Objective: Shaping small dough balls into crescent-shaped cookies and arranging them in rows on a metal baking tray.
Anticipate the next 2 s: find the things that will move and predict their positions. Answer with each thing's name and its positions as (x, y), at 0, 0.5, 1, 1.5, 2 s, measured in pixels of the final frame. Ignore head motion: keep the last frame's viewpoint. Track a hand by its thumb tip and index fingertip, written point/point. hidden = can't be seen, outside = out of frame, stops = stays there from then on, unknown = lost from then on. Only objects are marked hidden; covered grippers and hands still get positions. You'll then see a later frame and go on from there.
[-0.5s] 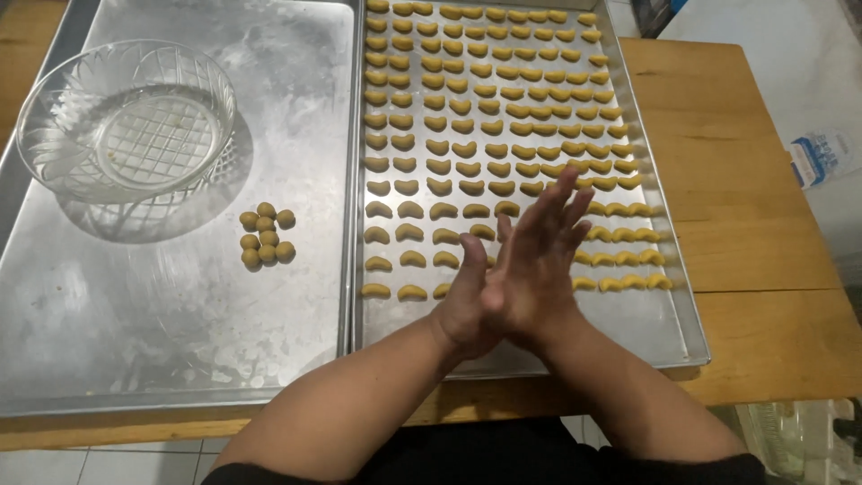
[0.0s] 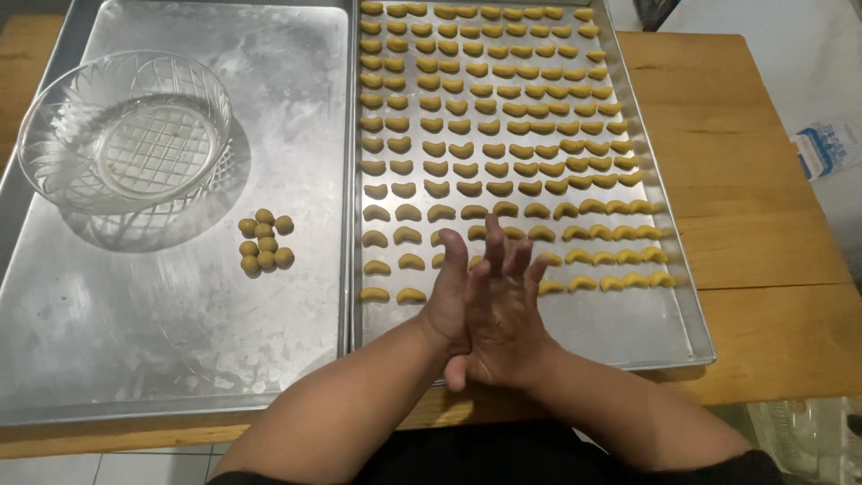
left hand: (469, 247)/(559, 203) (454, 234)/(546, 223) (442, 243)/(540, 214) (445, 235)/(536, 202) (427, 227)/(517, 211)
right hand: (446, 375)/(488, 242) (482, 318)/(539, 207) (490, 314)/(554, 199) (475, 340)/(529, 218) (533, 282)/(539, 179)

